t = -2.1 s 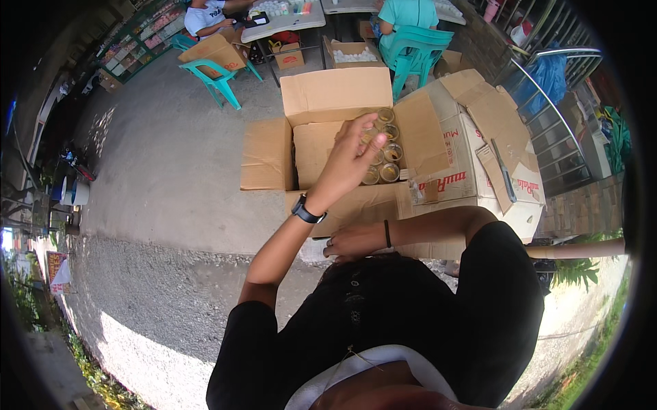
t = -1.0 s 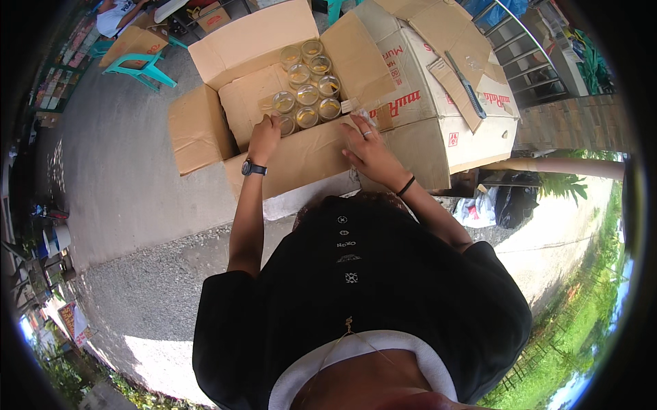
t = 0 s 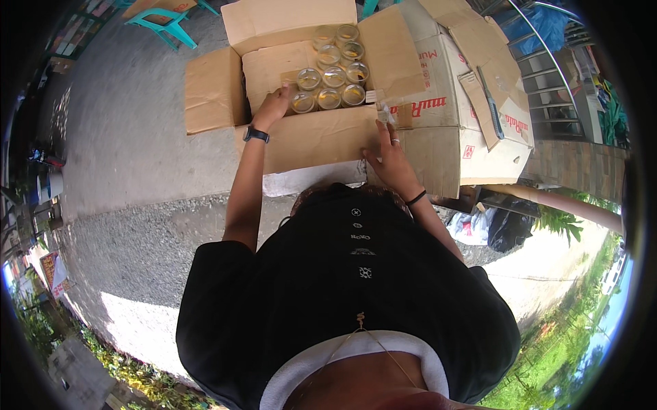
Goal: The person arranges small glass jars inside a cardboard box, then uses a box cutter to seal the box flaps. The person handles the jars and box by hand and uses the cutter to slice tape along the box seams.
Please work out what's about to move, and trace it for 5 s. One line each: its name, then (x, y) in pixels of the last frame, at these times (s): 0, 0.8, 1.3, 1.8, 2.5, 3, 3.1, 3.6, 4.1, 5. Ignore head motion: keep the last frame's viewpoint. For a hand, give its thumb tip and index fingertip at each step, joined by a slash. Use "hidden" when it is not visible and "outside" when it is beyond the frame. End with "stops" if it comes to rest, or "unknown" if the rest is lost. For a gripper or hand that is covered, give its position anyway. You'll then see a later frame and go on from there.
left hand: (286, 83)/(286, 92) (285, 93)/(286, 102) (286, 95)/(286, 105) (291, 99)/(288, 108) (288, 100)/(287, 108) (287, 100)/(287, 108) (287, 101)/(286, 109) (284, 100)/(282, 109) stops
right hand: (367, 151)/(381, 121) (370, 153)/(384, 124) (365, 155)/(378, 125) (365, 152)/(379, 123) (363, 153)/(376, 124) (370, 150)/(385, 122) (383, 144)/(397, 119) (446, 118)/(453, 107) (433, 118)/(436, 105) (432, 124)/(433, 111)

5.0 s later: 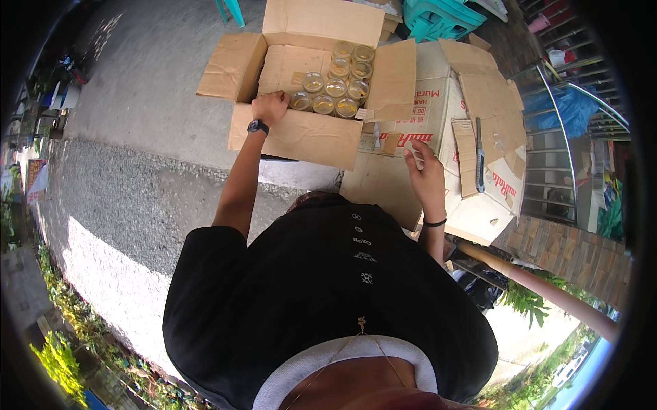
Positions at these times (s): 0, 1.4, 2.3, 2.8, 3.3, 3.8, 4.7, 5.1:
left hand: (286, 95)/(282, 100) (275, 95)/(268, 87) (280, 95)/(276, 94) (285, 92)/(284, 93) (279, 96)/(274, 92) (283, 106)/(275, 97) (311, 84)/(320, 68) (303, 94)/(298, 97)
right hand: (408, 152)/(414, 141) (301, 98)/(310, 74) unknown

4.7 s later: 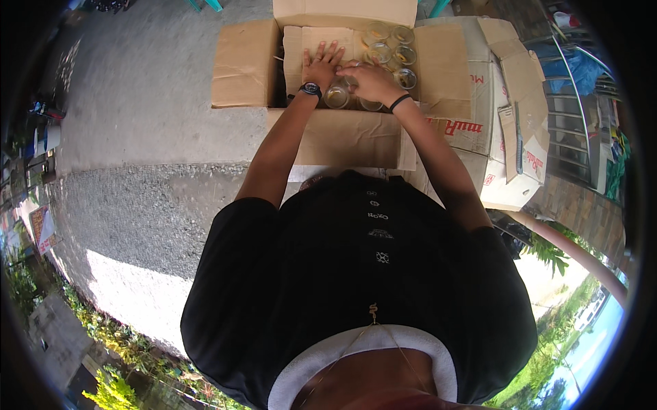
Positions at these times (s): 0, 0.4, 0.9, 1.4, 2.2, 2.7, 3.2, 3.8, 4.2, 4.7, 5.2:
blue-grey box cutter: (518, 142) (518, 142) (518, 142) (518, 142) (518, 142) (518, 142) (518, 142) (518, 142) (517, 133) (543, 134) (531, 106)
small glass jar: (337, 96) (337, 98) (344, 98) (349, 101) (351, 98) (356, 98) (353, 99) (347, 99) stops
left hand: (336, 68)/(344, 50) (337, 84)/(329, 86) (348, 108)/(334, 97) (362, 108)/(343, 93) (357, 75)/(342, 67) (356, 66)/(351, 71) (338, 62)/(349, 69) (332, 65)/(340, 67) (327, 66)/(333, 71) (326, 71)/(335, 73) (327, 72)/(336, 75)
right hand: (353, 88)/(339, 73) (359, 90)/(347, 68) (359, 84)/(345, 61) (350, 87)/(344, 62) (408, 81)/(422, 63) (421, 83)/(429, 68) (428, 90)/(433, 75) (449, 106)/(454, 92) (516, 142)/(524, 144) (539, 135)/(540, 139) (533, 117)/(520, 121)

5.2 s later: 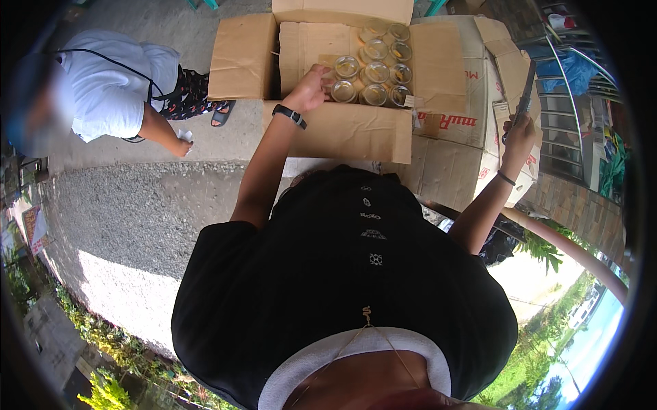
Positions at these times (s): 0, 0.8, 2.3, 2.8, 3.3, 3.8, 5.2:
blue-grey box cutter: (525, 100) (509, 107) (331, 38) (331, 38) (330, 43) (328, 55) (329, 82)
left hand: (322, 66)/(331, 70) (307, 68)/(290, 51) (298, 67)/(293, 56) stops
right hand: (527, 111)/(514, 115) (504, 113)/(498, 120) (334, 44)/(338, 40) (333, 46)/(336, 41) (335, 51)/(338, 48) (332, 66)/(334, 64) (337, 91)/(340, 91)

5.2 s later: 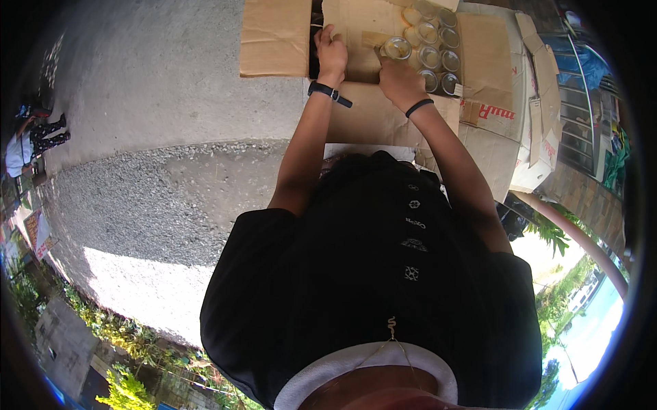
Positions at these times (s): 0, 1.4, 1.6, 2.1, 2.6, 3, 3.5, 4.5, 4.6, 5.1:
blue-grey box cutter: (381, 61) (401, 80) (401, 81) (406, 74) (548, 100) (537, 118) (536, 128) stops
cardboard divider sheet: (356, 37) (360, 35) (360, 35) (358, 36) (357, 36) (353, 35) (357, 35) (367, 31) (370, 30) (381, 26)
left hand: (338, 38)/(334, 26) (337, 32)/(336, 24) (337, 32)/(335, 24) (340, 34)/(330, 23) (350, 52)/(323, 34) (345, 45)/(327, 38) (351, 49)/(337, 50) (379, 47)/(372, 54) (382, 47)/(374, 55) (399, 50)/(384, 55)
right hand: (386, 71)/(386, 71) (403, 78)/(395, 77) (400, 79)/(400, 83) (395, 73)/(383, 72) (542, 101)/(545, 97) (530, 120)/(538, 117) (400, 37)/(395, 33) (375, 41)/(375, 42) (383, 39)/(381, 37) (401, 50)/(392, 40)

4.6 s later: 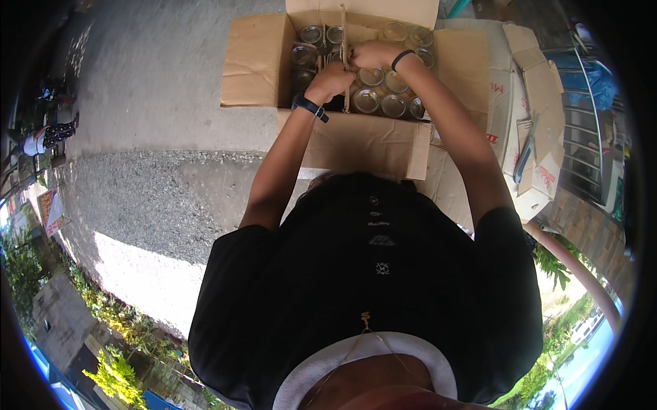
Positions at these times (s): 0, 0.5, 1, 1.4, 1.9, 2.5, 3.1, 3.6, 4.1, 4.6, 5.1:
cardboard divider sheet: (346, 57) (357, 52) (355, 52) (355, 54) (358, 54) (362, 58) (365, 58) (366, 58) (363, 62) (365, 63) (359, 59)
left hand: (355, 74)/(349, 82) (373, 76)/(361, 82) (373, 80)/(348, 71) (373, 81)/(353, 69) (377, 58)/(355, 52) (372, 54)/(354, 47) (372, 56)/(350, 49) (372, 57)/(352, 48) (369, 56)/(346, 40) (371, 53)/(350, 40) (363, 48)/(346, 39)
right hand: (359, 65)/(360, 63) (377, 76)/(369, 65) (377, 75)/(373, 63) (387, 67)/(386, 50) (379, 72)/(386, 50) (380, 73)/(386, 51) (418, 69)/(423, 53) (371, 49)/(371, 30) (357, 42)/(355, 22) (418, 46)/(420, 27) (489, 134)/(493, 121)

